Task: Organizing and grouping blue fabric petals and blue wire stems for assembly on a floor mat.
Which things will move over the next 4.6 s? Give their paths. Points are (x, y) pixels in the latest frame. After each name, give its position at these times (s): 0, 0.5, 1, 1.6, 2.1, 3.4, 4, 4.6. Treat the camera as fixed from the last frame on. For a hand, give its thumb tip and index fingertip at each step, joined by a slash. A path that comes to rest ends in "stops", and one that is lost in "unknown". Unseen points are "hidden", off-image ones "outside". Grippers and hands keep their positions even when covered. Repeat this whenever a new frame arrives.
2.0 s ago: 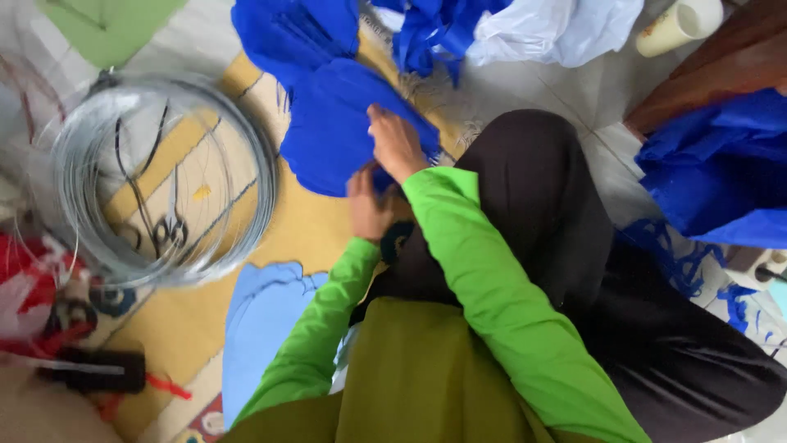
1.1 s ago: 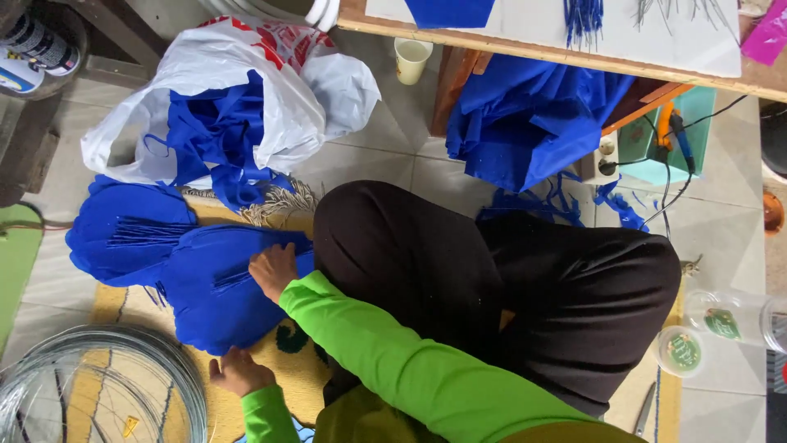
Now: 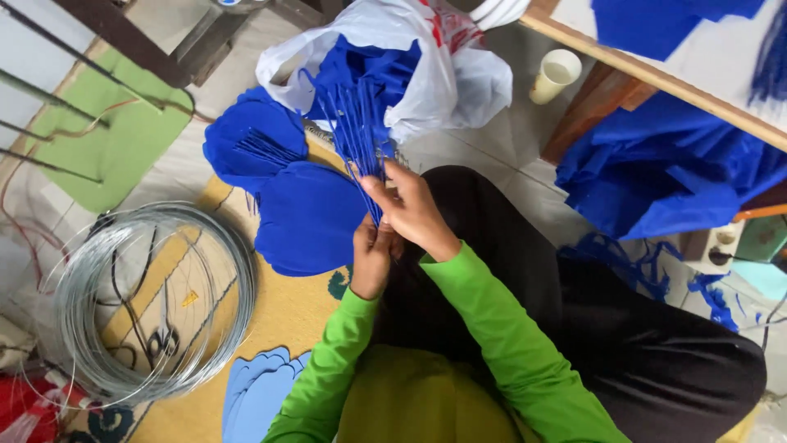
bunch of blue wire stems: (365, 154) (429, 160) (457, 163) (466, 173) (466, 178) (478, 185) (479, 187) (333, 167)
left hand: (383, 213)/(394, 223) (430, 214)/(449, 214) (449, 218)/(460, 223) (459, 227)/(468, 231) (455, 224)/(469, 230) (451, 228)/(473, 230) (451, 234)/(471, 245) (324, 240)/(347, 226)
right hand: (363, 183)/(359, 171) (453, 177)/(451, 168) (483, 178)/(485, 173) (483, 180)/(480, 175) (485, 181)/(483, 173) (477, 189)/(476, 191) (468, 198)/(462, 182) (322, 192)/(322, 221)

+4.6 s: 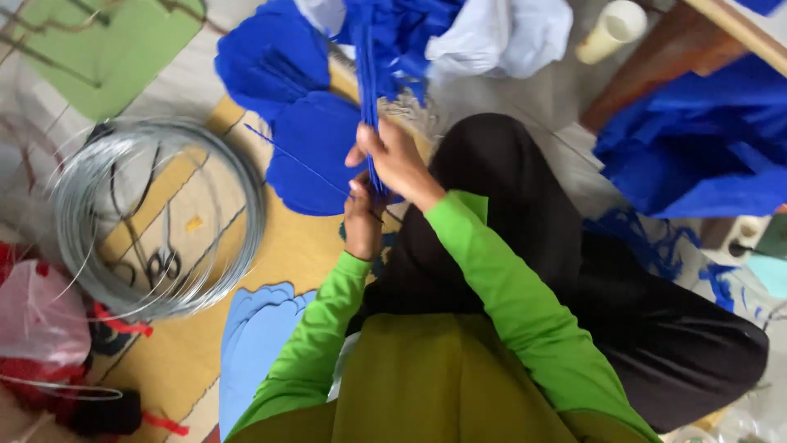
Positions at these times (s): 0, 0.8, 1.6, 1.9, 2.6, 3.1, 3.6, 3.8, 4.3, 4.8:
bunch of blue wire stems: (368, 98) (351, 152) (370, 162) (382, 168) stops
bunch of long blue wire stems: outside outside outside outside outside outside (746, 103) (656, 51) (674, 56) (625, 55)
single blue wire stem: (299, 161) (278, 190) (320, 110) (531, 94) (607, 77) (594, 76) (603, 62) hidden hidden hidden
left hand: (348, 180)/(374, 169) (312, 199)/(327, 185) (363, 153)/(391, 152) (510, 180)/(512, 191) (584, 136)/(600, 151) (571, 136)/(584, 153) (571, 129)/(595, 136) (562, 152)/(581, 153) (621, 174)/(621, 77) (757, 120)/(696, 100)
right hand: (357, 124)/(352, 158) (369, 153)/(369, 155) (397, 109)/(376, 100) (551, 158)/(535, 152) outside outside (704, 126)/(663, 146) (610, 138)/(602, 124) (586, 154)/(584, 138) (536, 155)/(540, 144)

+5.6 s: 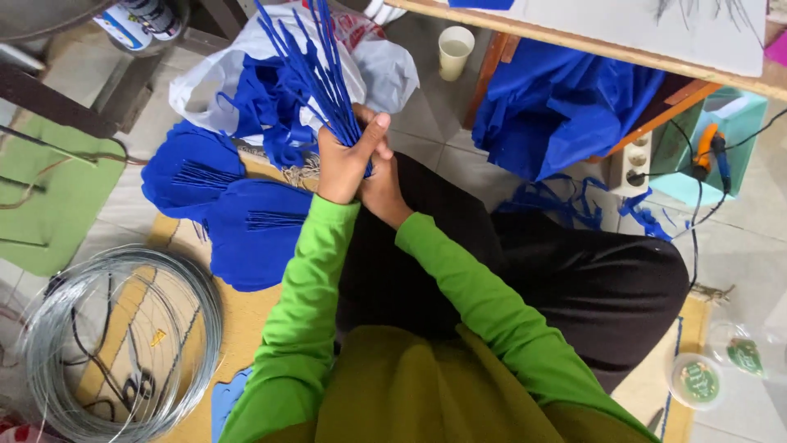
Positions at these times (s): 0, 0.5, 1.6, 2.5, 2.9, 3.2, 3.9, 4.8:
bunch of long blue wire stems: (330, 89) (324, 74) (421, 89) (439, 112) (454, 113) (449, 111) (455, 114) (450, 119)
left hand: (384, 118)/(381, 133) (361, 116)/(365, 115) (423, 166)/(446, 160) (439, 181)/(450, 171) (449, 183)/(459, 159) (444, 180)/(455, 155) (445, 186)/(460, 197) (444, 188)/(458, 187)
right hand: (337, 170)/(348, 157) (341, 175)/(347, 150) (442, 101)/(442, 103) (486, 126)/(491, 105) (464, 141)/(470, 135) (473, 141)/(476, 145) (472, 135)/(470, 136) (480, 140)/(488, 126)

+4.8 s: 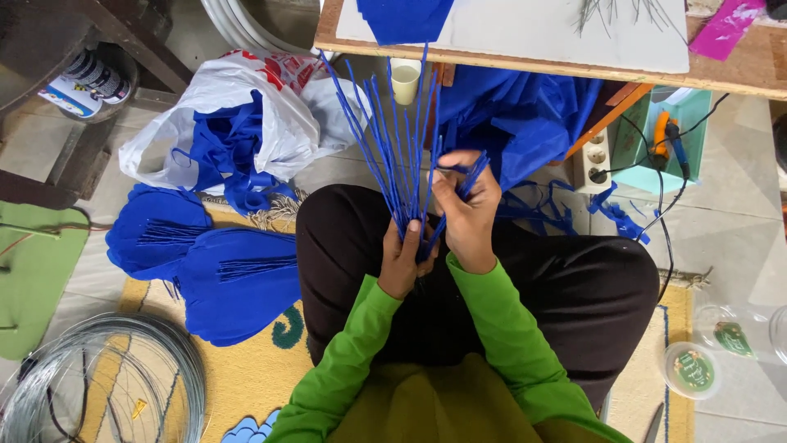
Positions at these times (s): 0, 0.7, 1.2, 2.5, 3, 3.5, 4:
bunch of long blue wire stems: (400, 158) (412, 156) (403, 160) (392, 161) (387, 154) (376, 158) (362, 155)
small bunch of blue wire stems: hidden hidden hidden hidden (445, 190) (433, 183) (419, 180)
left hand: (410, 221)/(424, 218) (417, 224)/(436, 230) (419, 225)/(431, 219) (413, 219)/(418, 223) (412, 220)/(423, 222) (405, 218)/(415, 221) (398, 215)/(406, 214)
right hand: (434, 173)/(439, 160) (433, 174)/(430, 177) (437, 167)/(432, 170) (439, 171)/(433, 175) (434, 173)/(431, 162) (429, 176)/(452, 146) (422, 176)/(433, 160)

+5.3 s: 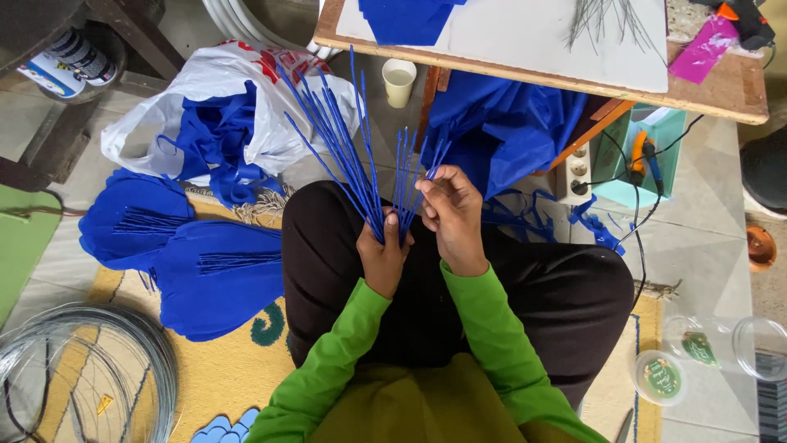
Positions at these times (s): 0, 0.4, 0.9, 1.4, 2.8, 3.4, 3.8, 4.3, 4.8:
bunch of long blue wire stems: (348, 154) (307, 196) (257, 188) (277, 167) (277, 167) (268, 156) stops
small bunch of blue wire stems: (411, 182) (356, 182) (328, 182) (337, 163) (338, 170) (338, 162) stops
left hand: (387, 216)/(397, 216) (339, 215)/(349, 207) (319, 215)/(339, 209) (322, 204)/(335, 199) (322, 209)/(331, 202) stops
right hand: (425, 182)/(431, 176) (351, 201)/(355, 188) (330, 201)/(332, 193) (343, 175)/(347, 172) (345, 188)/(347, 180) (338, 197)/(340, 181) (344, 192)/(346, 188) (339, 196)/(345, 193) (335, 199)/(342, 197)

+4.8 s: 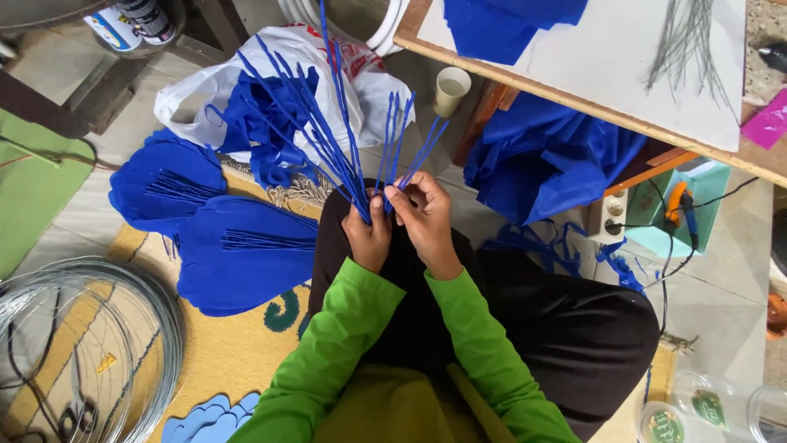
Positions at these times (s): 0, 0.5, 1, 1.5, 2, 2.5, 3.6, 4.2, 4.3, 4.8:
bunch of long blue wire stems: (330, 135) (338, 139) (367, 139) (387, 139) (402, 134) (415, 141) (339, 150) (321, 117) (323, 118) (328, 169)
small bunch of blue wire stems: (398, 154) (406, 158) (436, 165) (458, 176) (471, 185) (483, 198) (510, 217) (563, 221) (559, 218) (542, 221)
left hand: (376, 199)/(382, 194) (380, 204)/(387, 199) (404, 209)/(413, 209) (419, 209)/(428, 214) (428, 209)/(436, 214) (427, 217)/(440, 233) (371, 187)/(387, 198) (362, 183)/(383, 195) (365, 183)/(384, 194) (367, 208)/(379, 217)
right hand: (387, 191)/(394, 190) (397, 190)/(403, 188) (424, 196)/(432, 193) (453, 190)/(460, 178) (464, 188)/(470, 194) (454, 190)/(455, 192) (551, 206)/(538, 194) (598, 209)/(582, 197) (591, 208)/(572, 197) (571, 204)/(554, 197)

